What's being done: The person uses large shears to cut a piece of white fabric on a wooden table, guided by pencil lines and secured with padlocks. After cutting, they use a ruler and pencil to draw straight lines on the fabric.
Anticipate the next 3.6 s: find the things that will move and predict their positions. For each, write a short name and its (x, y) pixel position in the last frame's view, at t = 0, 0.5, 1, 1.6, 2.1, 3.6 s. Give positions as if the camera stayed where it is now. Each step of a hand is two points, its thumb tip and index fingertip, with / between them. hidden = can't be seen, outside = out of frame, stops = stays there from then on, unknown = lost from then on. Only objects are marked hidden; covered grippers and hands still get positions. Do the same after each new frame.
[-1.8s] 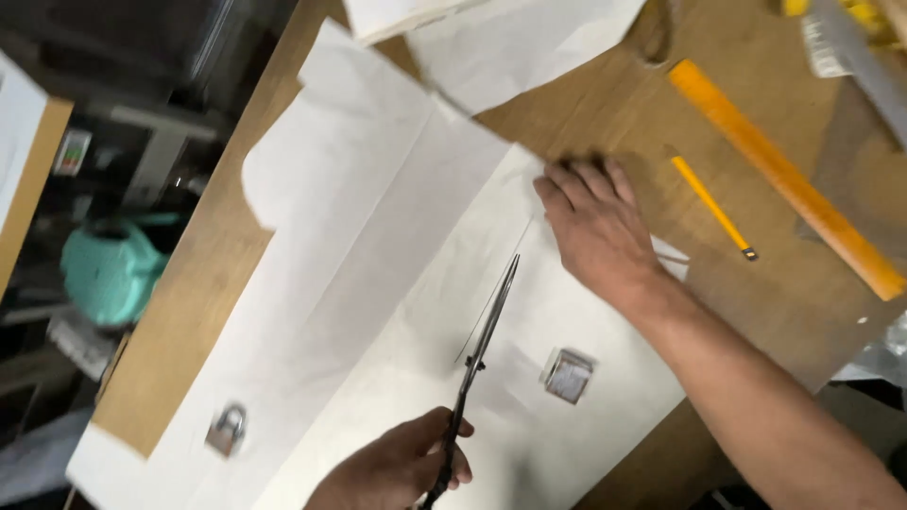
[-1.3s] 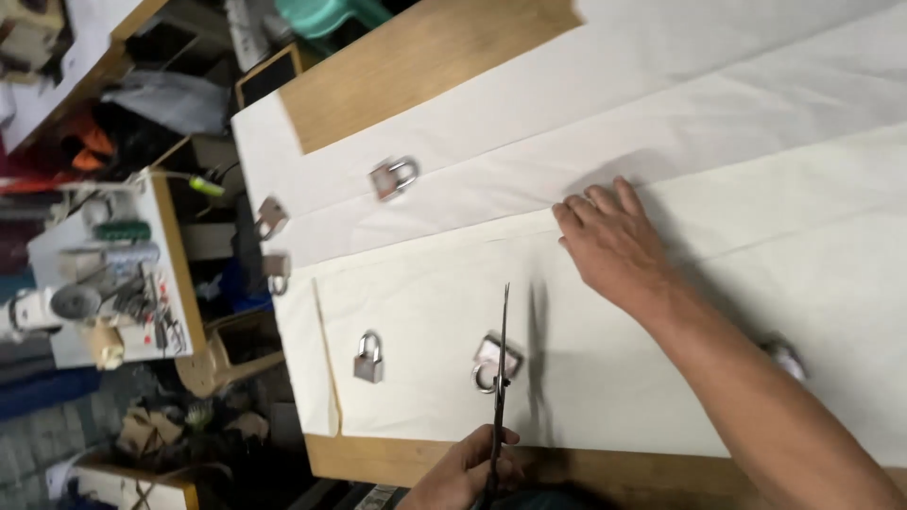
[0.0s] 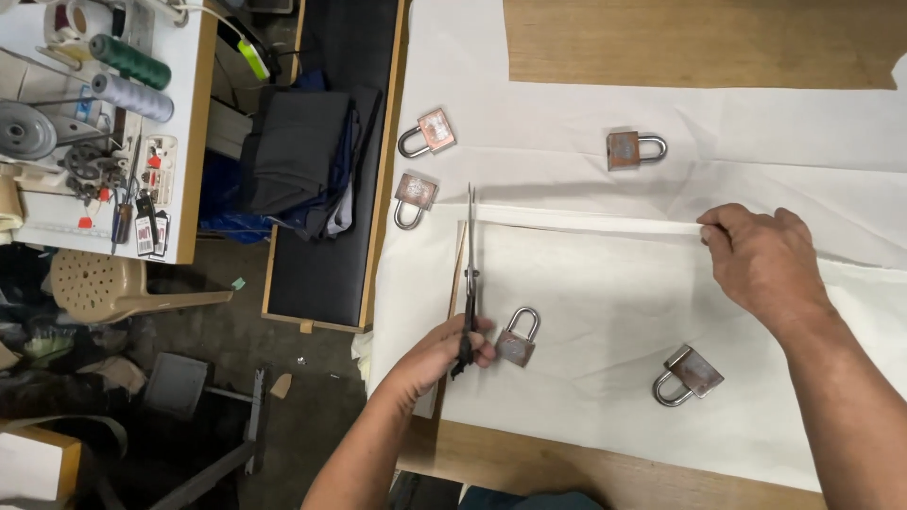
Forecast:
large black-handled shears: (471, 280) (460, 296) (707, 330) outside outside hidden
long white fabric offcut strip: (701, 228) (710, 234) outside outside outside hidden
left hand: (482, 340)/(494, 328) (453, 352)/(472, 343) unknown
right hand: (715, 229)/(707, 231) (725, 236)/(715, 235) outside outside outside outside

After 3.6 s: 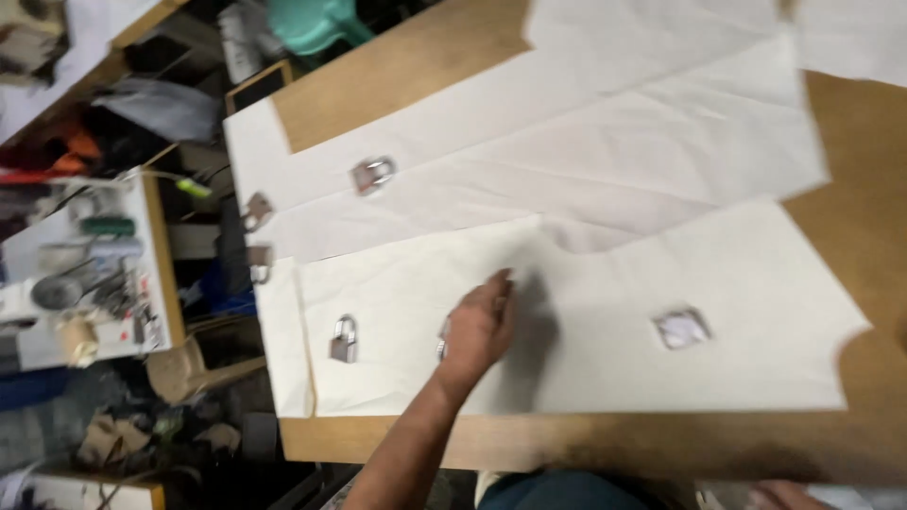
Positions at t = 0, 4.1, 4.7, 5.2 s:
right hand: (789, 457)/(789, 443) outside outside outside

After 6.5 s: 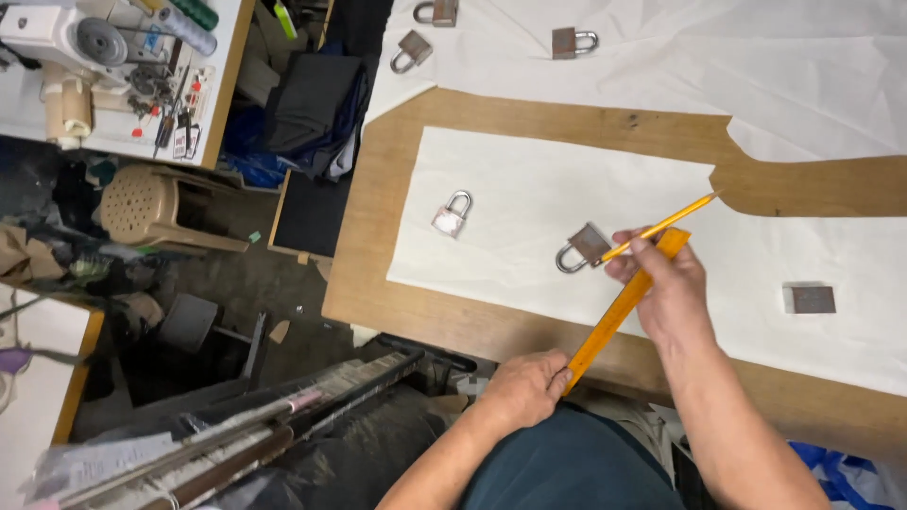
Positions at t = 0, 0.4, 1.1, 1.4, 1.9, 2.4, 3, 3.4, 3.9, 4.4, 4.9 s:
yellow pencil: (658, 228) (715, 232) (632, 282) (556, 226) (469, 194) (457, 219) (463, 199) (466, 188) (472, 180) (558, 111) (607, 103)
orange ruler: (622, 307) (531, 297) (620, 173) (614, 154) (607, 158) (616, 154) (620, 147) (619, 144) (621, 145) (630, 146) (636, 144)
left hand: (568, 376)/(562, 383) (469, 354)/(481, 337) (555, 193)/(558, 167) (548, 205)/(546, 201) (463, 191)/(471, 189) (453, 204)/(477, 203) (479, 190)/(483, 193) (480, 176)/(487, 186) (482, 165)/(494, 178) (563, 97)/(577, 106) (619, 88)/(624, 105)
right hand: (635, 246)/(641, 241) (692, 242)/(696, 248) (635, 307)/(625, 298) (556, 247)/(551, 239) (586, 176)/(652, 163) (609, 161)/(685, 173) (612, 153)/(688, 166) (608, 153)/(686, 165) (610, 154)/(688, 166) (615, 159)/(690, 170) (618, 157)/(690, 167)

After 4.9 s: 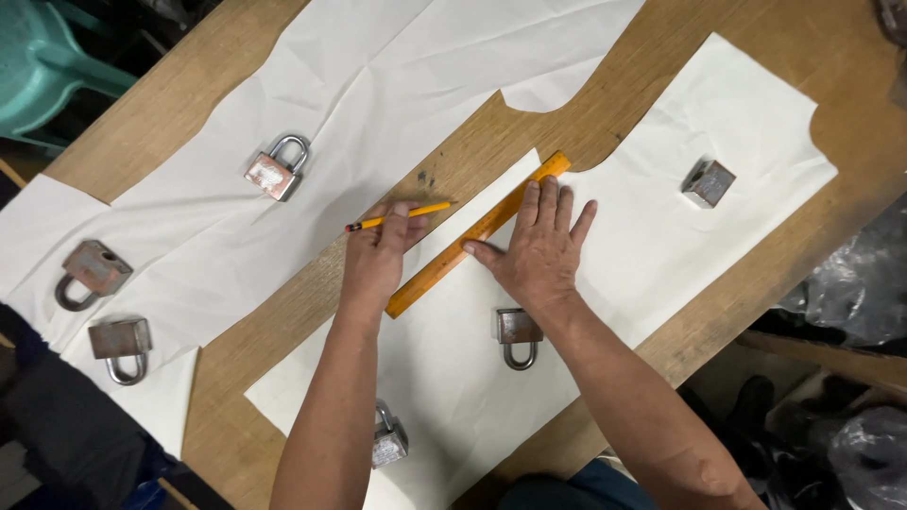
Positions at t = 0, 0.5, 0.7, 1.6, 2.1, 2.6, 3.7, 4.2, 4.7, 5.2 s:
yellow pencil: (401, 215) (426, 220) (437, 224) (494, 148) (470, 163) (407, 223) (342, 244) (358, 246) (357, 245) (421, 211)
orange ruler: (478, 234) (483, 232) (484, 234) (501, 217) (487, 225) (480, 230) (485, 229) stops
left hand: (401, 206)/(420, 205) (428, 207)/(442, 223) (437, 213)/(454, 223) (500, 133)/(510, 148) (479, 153)/(490, 172) (411, 216)/(425, 231) (346, 233)/(362, 250) (371, 243)/(377, 261) (370, 244)/(371, 269) (423, 216)/(411, 242)
right hand: (468, 245)/(534, 185) (468, 246)/(514, 168) (472, 246)/(516, 182) (472, 244)/(532, 184) (471, 246)/(530, 193) (467, 248)/(530, 194) (466, 242)/(521, 209) (462, 242)/(529, 187) (448, 255)/(526, 184) (448, 252)/(523, 182)

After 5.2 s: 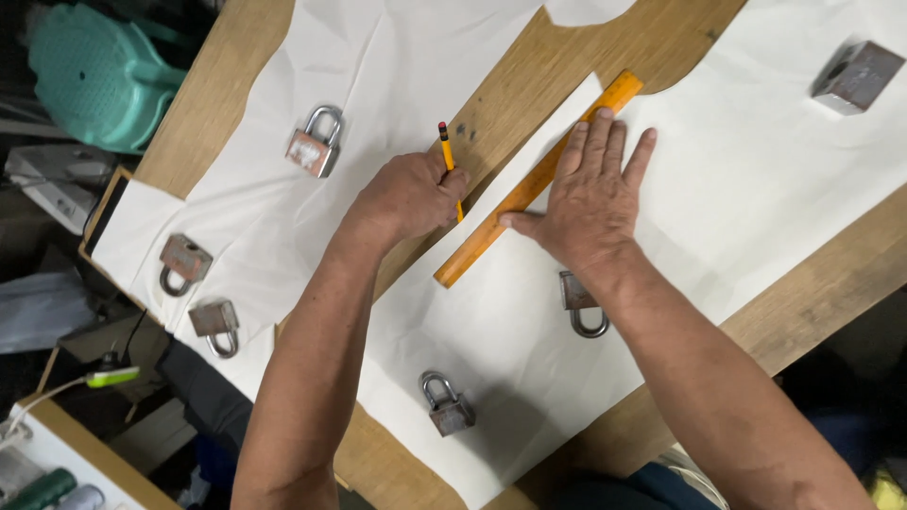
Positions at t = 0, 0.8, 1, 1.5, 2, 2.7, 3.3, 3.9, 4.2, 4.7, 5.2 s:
yellow pencil: (452, 173) (587, 23) outside (326, 214) (275, 492) (300, 500) (303, 497) (301, 484) (297, 474) (315, 303) (339, 287)
orange ruler: (537, 178) (540, 177) (539, 177) (535, 183) (445, 291) (384, 345) (386, 339) stops
left hand: (455, 177)/(445, 209) (599, 17)/(575, 54) outside/(606, 26) (323, 203)/(353, 197) (268, 487)/(294, 466) (293, 499)/(315, 477) (297, 495)/(315, 472) (297, 478)/(313, 457) (290, 468)/(310, 448) (303, 303)/(334, 292) (330, 279)/(365, 287)
right hand: (498, 215)/(581, 121) (505, 217)/(584, 126) (504, 217)/(583, 128) (496, 218)/(576, 126) (420, 313)/(491, 236) (377, 357)/(435, 294) (377, 354)/(434, 292) (385, 354)/(424, 296) (378, 350)/(440, 285) stops

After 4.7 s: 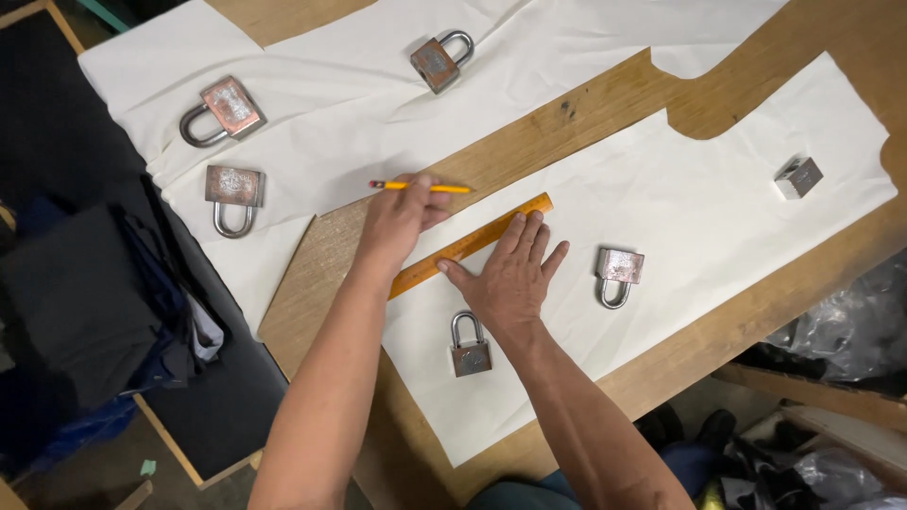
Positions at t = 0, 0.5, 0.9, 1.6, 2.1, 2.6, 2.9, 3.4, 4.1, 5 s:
yellow pencil: (422, 187) (463, 176) (455, 179) (459, 172) (462, 182) (368, 241) (322, 271) (278, 303) (318, 430) (604, 372)
orange ruler: (449, 254) (453, 249) (455, 249) (457, 247) (459, 251) (455, 252) (454, 252) (455, 251) (457, 262) (598, 139)
metal padlock: (469, 346) (469, 346) (469, 346) (469, 346) (469, 346) (469, 346) (469, 346) (469, 346) (469, 346) (599, 362)
left hand: (421, 179)/(438, 186) (469, 161)/(479, 188) (464, 166)/(472, 190) (460, 157)/(478, 170) (476, 173)/(485, 187) (379, 235)/(394, 255) (332, 264)/(347, 274) (285, 296)/(291, 313) (341, 413)/(355, 399) (614, 395)/(589, 373)
right hand: (443, 263)/(521, 218) (444, 263)/(523, 217) (443, 263)/(524, 217) (444, 263)/(524, 217) (442, 266)/(523, 218) (437, 265)/(520, 219) (434, 269)/(518, 220) (435, 272)/(519, 221) (531, 219)/(524, 210) (638, 226)/(634, 219)

